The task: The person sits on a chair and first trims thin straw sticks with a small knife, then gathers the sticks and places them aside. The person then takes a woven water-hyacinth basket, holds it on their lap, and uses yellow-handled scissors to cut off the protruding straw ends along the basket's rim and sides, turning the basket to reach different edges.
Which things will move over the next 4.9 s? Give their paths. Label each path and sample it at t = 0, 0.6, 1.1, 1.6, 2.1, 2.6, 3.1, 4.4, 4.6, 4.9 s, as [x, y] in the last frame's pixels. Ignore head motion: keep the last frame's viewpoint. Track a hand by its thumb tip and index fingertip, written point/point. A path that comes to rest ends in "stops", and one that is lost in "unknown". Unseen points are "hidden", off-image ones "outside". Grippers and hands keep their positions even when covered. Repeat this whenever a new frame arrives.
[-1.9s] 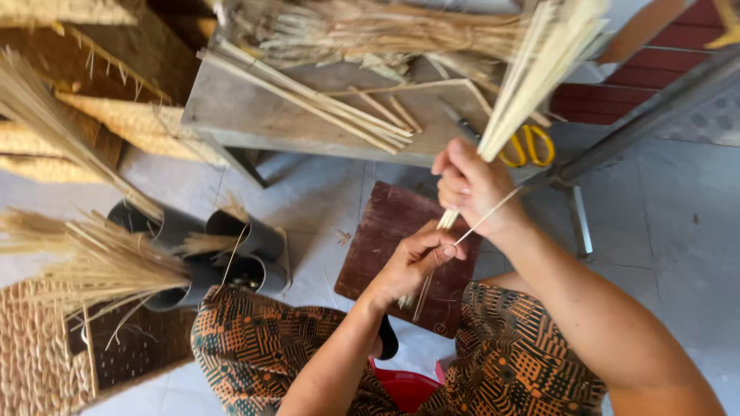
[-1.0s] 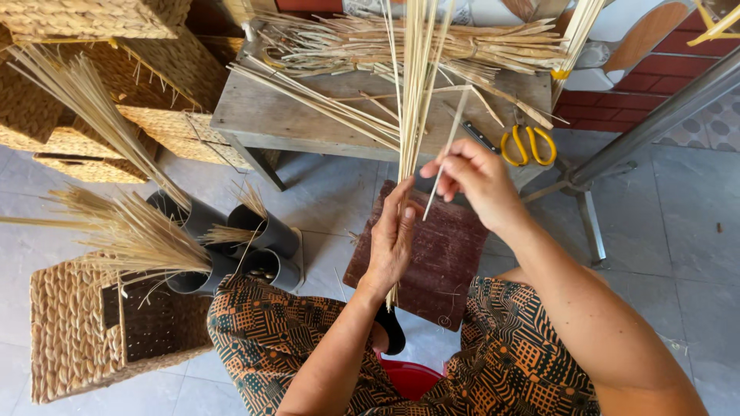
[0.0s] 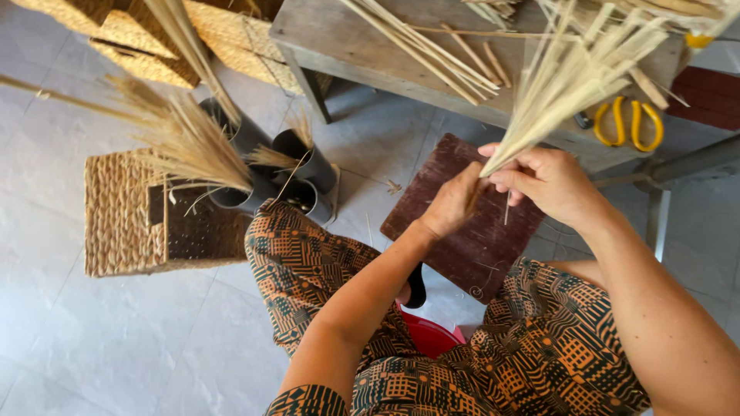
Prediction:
bundle of pale straw sticks: [520, 136] [524, 107] [502, 68] [504, 65] [510, 83] [544, 110] [497, 117] [424, 113] [337, 102] [440, 118]
small bunch of straw sticks: [302, 132] [302, 132] [295, 109] [294, 104] [253, 67] [360, 86] [453, 109] hidden hidden hidden
thin straw tying strip: [510, 191] [488, 135] [464, 95] [470, 92] [483, 125] [507, 147] [478, 190] outside outside hidden
left hand: [487, 184]/[487, 176] [333, 131]/[313, 127] [306, 86]/[264, 81] [305, 74]/[296, 77] outside/[252, 23] [370, 25]/[379, 47] [488, 147]/[482, 96] [453, 135]/[456, 138] [370, 103]/[379, 110] [466, 145]/[478, 141]
right hand: [498, 179]/[485, 156] [478, 147]/[467, 144] [455, 115]/[447, 113] [458, 110]/[451, 108] [473, 130]/[466, 130] [493, 156]/[484, 154] [475, 161]/[471, 162] outside outside [722, 93]/[686, 108]

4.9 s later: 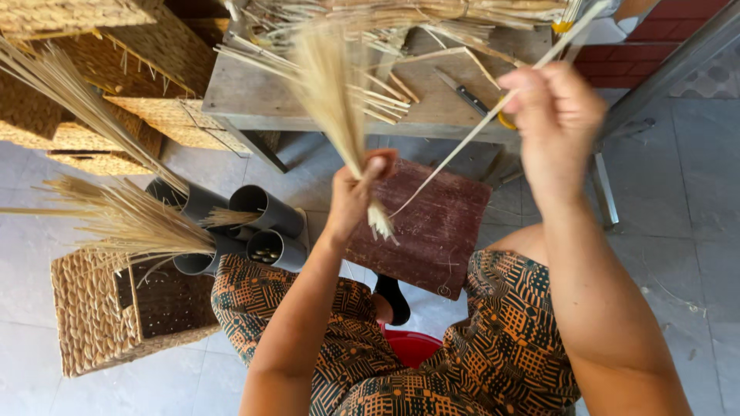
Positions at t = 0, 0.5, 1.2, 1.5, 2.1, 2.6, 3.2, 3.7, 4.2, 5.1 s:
bundle of pale straw sticks: [349, 144] [389, 150] [435, 141] [440, 135] [444, 159] [444, 175] [438, 188] [442, 185] [451, 180] [457, 177]
left hand: [378, 161]/[390, 155] [413, 174]/[420, 174] [432, 211]/[428, 203] [403, 213]/[384, 174] [423, 223]/[431, 223] [416, 237]/[430, 230] [410, 245]/[419, 248] [406, 246]/[419, 255] [401, 262]/[415, 266] [388, 282]/[401, 287]
right hand: [525, 70]/[509, 88] [425, 135]/[418, 110] [416, 155]/[415, 151] [416, 158]/[415, 157] [437, 137]/[438, 147] [438, 146]/[441, 157] [436, 148]/[440, 164] [439, 145]/[442, 157] [454, 137]/[455, 151] [471, 121]/[474, 140]

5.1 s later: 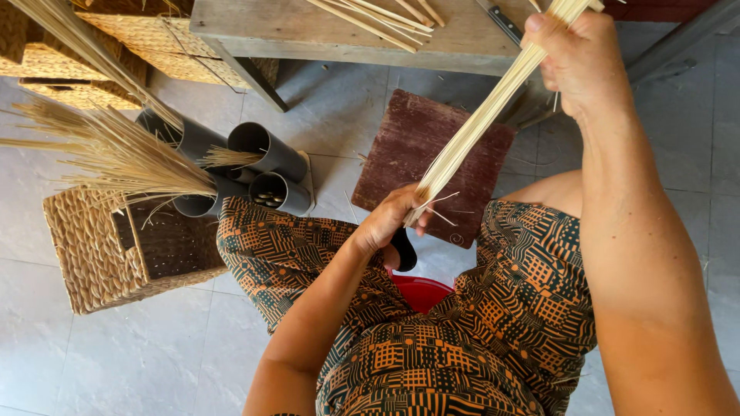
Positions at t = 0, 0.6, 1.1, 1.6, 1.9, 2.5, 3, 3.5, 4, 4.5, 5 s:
bundle of pale straw sticks: [509, 87] [506, 98] [507, 90] [514, 75] [559, 49] [463, 73] [439, 81] [366, 115] [417, 124] [400, 118] [410, 110]
thin straw tying strip: [556, 102] [555, 108] [562, 101] [557, 96] [603, 75] hidden hidden [453, 42] [381, 137] [366, 148] [416, 164]
left hand: [421, 201]/[433, 207] [424, 204]/[431, 214] [419, 190]/[415, 188] [408, 180]/[399, 183] [390, 206]/[379, 205] [450, 139]/[426, 86] [438, 134]/[440, 120] [369, 137]/[391, 137] [409, 150]/[412, 114] [402, 143]/[402, 109] [396, 159]/[382, 104]
right hand: [535, 19]/[534, 42] [536, 24]/[533, 46] [546, 12]/[546, 33] outside/[552, 26] outside/[626, 4] [430, 96]/[434, 85] [417, 107]/[421, 102] [478, 81]/[460, 61] [424, 133]/[415, 134] [418, 135]/[407, 131] [410, 131]/[413, 147]

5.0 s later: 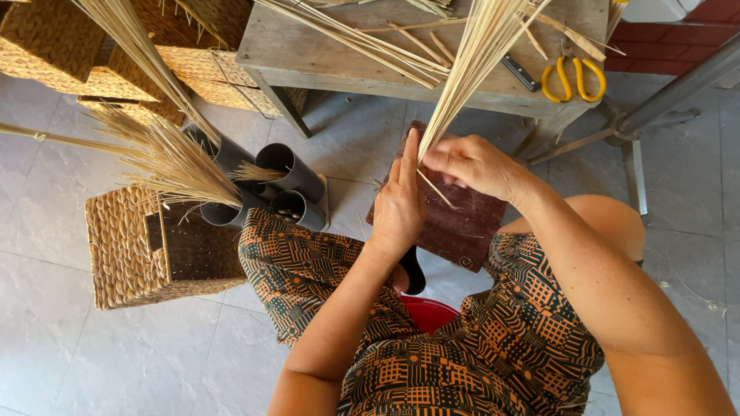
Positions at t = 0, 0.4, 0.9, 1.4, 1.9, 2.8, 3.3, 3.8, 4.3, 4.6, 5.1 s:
bundle of pale straw sticks: [430, 139] [423, 144] [393, 142] [378, 148] [372, 137] [373, 160] [369, 159] [379, 158] [377, 156] [383, 155] [383, 154]
thin straw tying strip: [434, 188] [416, 165] [410, 162] [399, 155] [391, 147] [386, 173] [385, 165] [393, 160] [391, 168] [391, 171] [389, 165]
left hand: [415, 182]/[406, 132] [416, 175]/[412, 141] [411, 163]/[409, 153] [391, 159]/[392, 152] [387, 152]/[388, 144] [387, 164]/[387, 153] [381, 163]/[382, 149] [389, 166]/[398, 147] [389, 174]/[386, 131] [394, 177]/[392, 133] [385, 170]/[390, 138]
right hand: [429, 158]/[431, 173] [424, 166]/[421, 168] [420, 160]/[419, 160] [405, 150]/[410, 144] [405, 136]/[411, 133] [395, 171]/[400, 178] [399, 156]/[413, 156] [399, 147]/[400, 148] [400, 171]/[410, 169] [393, 160]/[398, 162] [395, 147]/[404, 147]

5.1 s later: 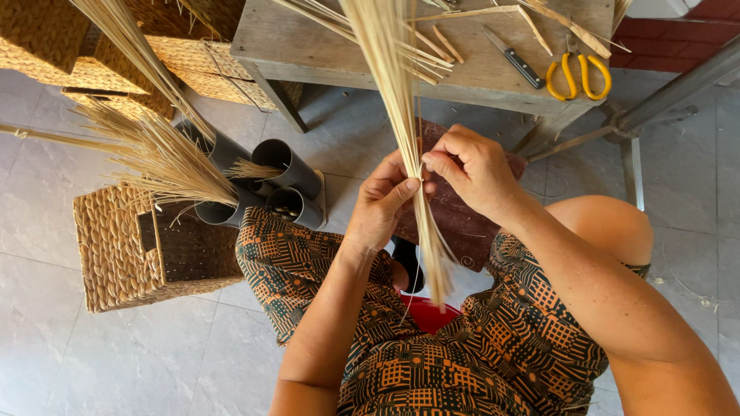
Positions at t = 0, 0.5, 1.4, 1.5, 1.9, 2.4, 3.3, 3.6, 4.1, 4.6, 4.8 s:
bundle of pale straw sticks: [413, 164] [415, 164] [395, 159] [395, 160] [430, 148] [436, 122] [200, 74] [201, 97] [224, 91] [255, 72] [237, 71]
thin straw tying strip: [420, 176] [416, 176] [405, 173] [408, 175] [426, 176] [412, 152] hidden hidden hidden hidden hidden
left hand: [416, 181]/[419, 147] [429, 189]/[430, 150] [396, 167]/[406, 149] [396, 169]/[405, 152] [430, 182]/[422, 157] [407, 174]/[404, 175] [232, 68]/[231, 71] [239, 87]/[237, 88] [257, 98]/[247, 92] [268, 92]/[243, 73] [254, 73]/[249, 75]
right hand: [428, 157]/[436, 157] [421, 163]/[431, 163] [416, 173]/[418, 168] [419, 174]/[419, 168] [420, 164]/[415, 154] [417, 129]/[414, 119] [389, 107]/[380, 99] [388, 108]/[378, 100] [383, 109]/[375, 103] [380, 112]/[374, 106] [376, 110]/[370, 104]

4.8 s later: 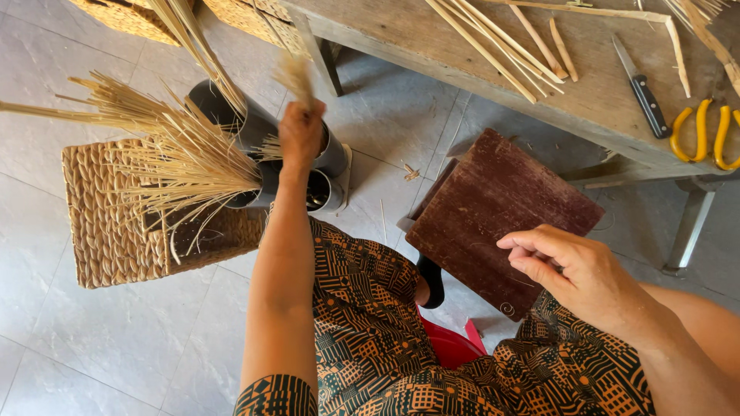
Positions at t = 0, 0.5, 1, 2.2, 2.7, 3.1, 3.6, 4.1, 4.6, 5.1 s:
bundle of pale straw sticks: [301, 92] [260, 116] [274, 114] [307, 116] [306, 113] [301, 129] [310, 116] [310, 116] hidden hidden
left hand: [324, 100]/[315, 98] [293, 114]/[284, 115] [299, 111]/[298, 113] [312, 115]/[306, 117] [337, 129]/[306, 109] [324, 118]/[320, 124] [325, 144]/[275, 118] outside outside outside
right hand: [518, 260]/[507, 241] [511, 261]/[499, 241] [516, 270]/[503, 249] [517, 278]/[505, 256] [514, 280]/[502, 259] [510, 269]/[496, 243] [525, 267]/[511, 242] [549, 212]/[537, 187] [548, 177]/[535, 160] [555, 182]/[539, 172]

